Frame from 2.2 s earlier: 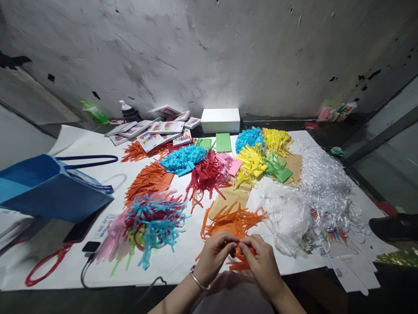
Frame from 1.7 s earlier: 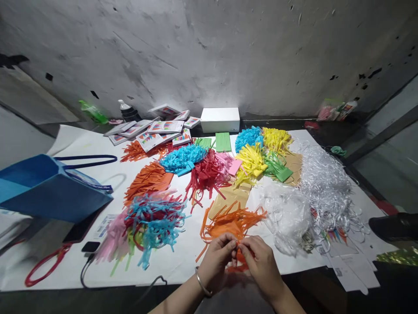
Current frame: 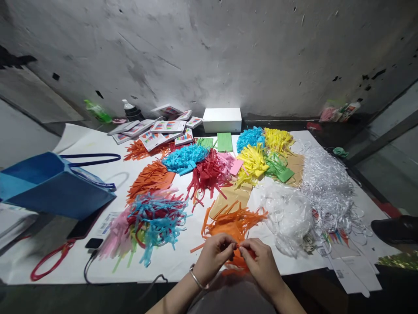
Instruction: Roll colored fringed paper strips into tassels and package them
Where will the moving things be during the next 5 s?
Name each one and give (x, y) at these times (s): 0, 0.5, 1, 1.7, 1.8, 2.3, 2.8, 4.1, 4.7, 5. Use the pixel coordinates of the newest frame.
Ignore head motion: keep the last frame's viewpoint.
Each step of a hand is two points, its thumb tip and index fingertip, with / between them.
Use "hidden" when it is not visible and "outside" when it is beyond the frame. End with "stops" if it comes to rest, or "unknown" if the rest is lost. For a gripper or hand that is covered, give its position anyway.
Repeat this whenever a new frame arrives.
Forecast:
orange paper tassel: (238, 260) (233, 266) (220, 265) (160, 207) stops
orange fringed paper strip: (233, 223) (233, 223) (233, 223) (230, 224) (225, 228) (227, 229) (224, 231) (223, 237) stops
left hand: (237, 244)/(237, 251) (228, 251)/(230, 258) (200, 242)/(203, 249) (221, 226)/(221, 218) (210, 221)/(211, 214) (216, 237)/(222, 235) (219, 246)/(225, 245) (221, 244)/(223, 245) (216, 233)/(216, 236) (219, 242)/(221, 236)
right hand: (241, 248)/(238, 251) (234, 254)/(235, 263) (221, 252)/(218, 250) (231, 243)/(222, 239) (232, 244)/(224, 240) (252, 236)/(246, 232) (227, 245)/(221, 243) (227, 242)/(225, 241) (229, 233)/(229, 228) (227, 238)/(227, 239)

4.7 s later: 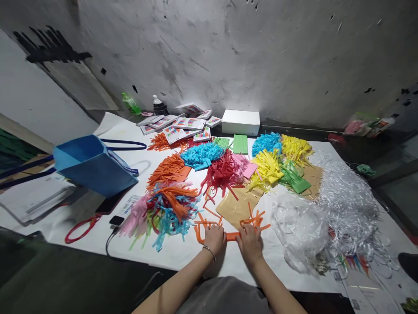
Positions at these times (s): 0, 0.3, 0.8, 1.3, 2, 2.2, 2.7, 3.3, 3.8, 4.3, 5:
orange fringed paper strip: (232, 236) (231, 235) (231, 243) (231, 242) (227, 244) (231, 244) (231, 243) (237, 243) (263, 251) (287, 259) (293, 254)
left hand: (224, 231)/(224, 234) (227, 240)/(229, 235) (224, 243)/(224, 245) (225, 243)/(227, 243) (224, 241)/(225, 244) (224, 243)/(225, 245) (226, 244)/(226, 246) (240, 244)/(238, 246) (273, 239)/(268, 241) (286, 230)/(287, 232) (286, 233)/(281, 229)
right hand: (237, 234)/(237, 229) (235, 238)/(234, 239) (241, 246)/(238, 245) (238, 242)/(235, 241) (232, 243)/(230, 247) (242, 245)/(238, 247) (239, 242)/(237, 243) (241, 244)/(239, 245) (273, 242)/(266, 235) (295, 254)/(288, 256) (296, 241)/(290, 246)

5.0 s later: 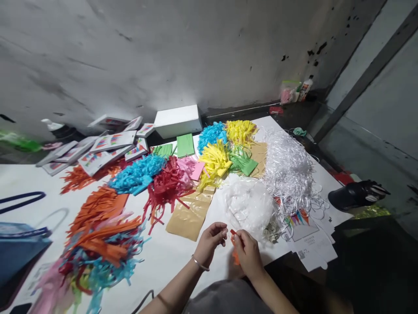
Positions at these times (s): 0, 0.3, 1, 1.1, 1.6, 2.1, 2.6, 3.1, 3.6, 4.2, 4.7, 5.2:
orange fringed paper strip: (236, 250) (222, 276) (236, 269) (235, 269) (205, 279) (186, 297) (179, 307) (185, 282) (179, 296) (179, 300) (183, 284) (180, 288)
left hand: (227, 232)/(226, 228) (233, 221)/(236, 216) (229, 218)/(228, 218) (225, 225)/(222, 225) (210, 247)/(209, 249) (201, 262)/(201, 262) (198, 268)/(199, 267) (197, 265)/(198, 268) (198, 267)/(199, 269) stops
right hand: (236, 236)/(233, 243) (230, 259)/(230, 269) (243, 252)/(241, 261) (241, 249)/(239, 258) (218, 253)/(216, 261) (208, 262)/(207, 271) (204, 266)/(203, 277) (203, 269)/(202, 278) (199, 271)/(200, 281) (202, 264)/(200, 275) (204, 268)/(198, 267) (203, 270)/(199, 275)

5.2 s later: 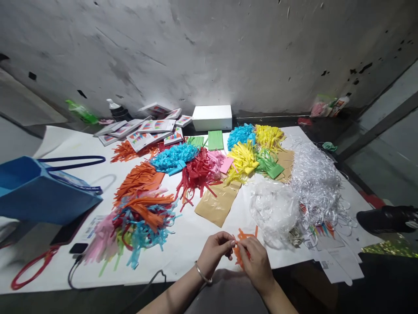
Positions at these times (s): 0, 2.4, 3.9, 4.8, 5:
orange fringed paper strip: (242, 247) hidden (137, 206) stops
thin white ribbon: hidden (313, 238) (204, 232) (166, 225) (176, 222)
left hand: (237, 243)/(234, 245) (259, 240)/(257, 234) (123, 218)/(146, 219) (56, 234)/(53, 243) unknown
right hand: (242, 246)/(237, 250) (320, 236)/(315, 240) (226, 239)/(229, 243) (289, 214)/(283, 218) unknown

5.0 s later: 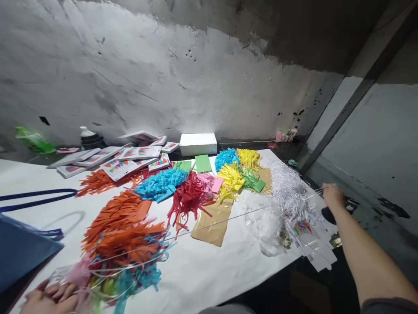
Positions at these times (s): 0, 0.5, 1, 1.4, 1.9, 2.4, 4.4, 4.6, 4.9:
thin white ribbon: (186, 240) (205, 232) (194, 245) (208, 264) (215, 266) (218, 258) hidden (183, 260) (203, 250)
bunch of multicolored paper tassels: (118, 281) (118, 281) (118, 281) (118, 281) (118, 281) (118, 281) (134, 255) (123, 254) (104, 249)

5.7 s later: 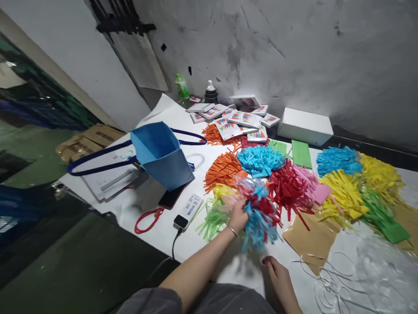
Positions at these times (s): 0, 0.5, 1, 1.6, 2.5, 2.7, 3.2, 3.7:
thin white ribbon: (327, 281) (314, 274) (323, 280) (333, 285) (382, 309) (378, 309) (385, 303) outside
bunch of multicolored paper tassels: (251, 214) (254, 228) (254, 227) (256, 233) (291, 246) stops
left hand: (253, 209)/(255, 200) (255, 232)/(259, 220) (237, 199)/(234, 197) (229, 202)/(231, 196) (339, 291)/(333, 295) (335, 279)/(327, 284) (352, 310)/(343, 311) outside/(344, 308)
right hand: (266, 259)/(262, 264) (259, 271)/(257, 281) (260, 272)/(256, 279) (299, 292)/(296, 298) (357, 303)/(339, 299) (343, 308)/outside (363, 301)/outside (346, 305)/(334, 297)

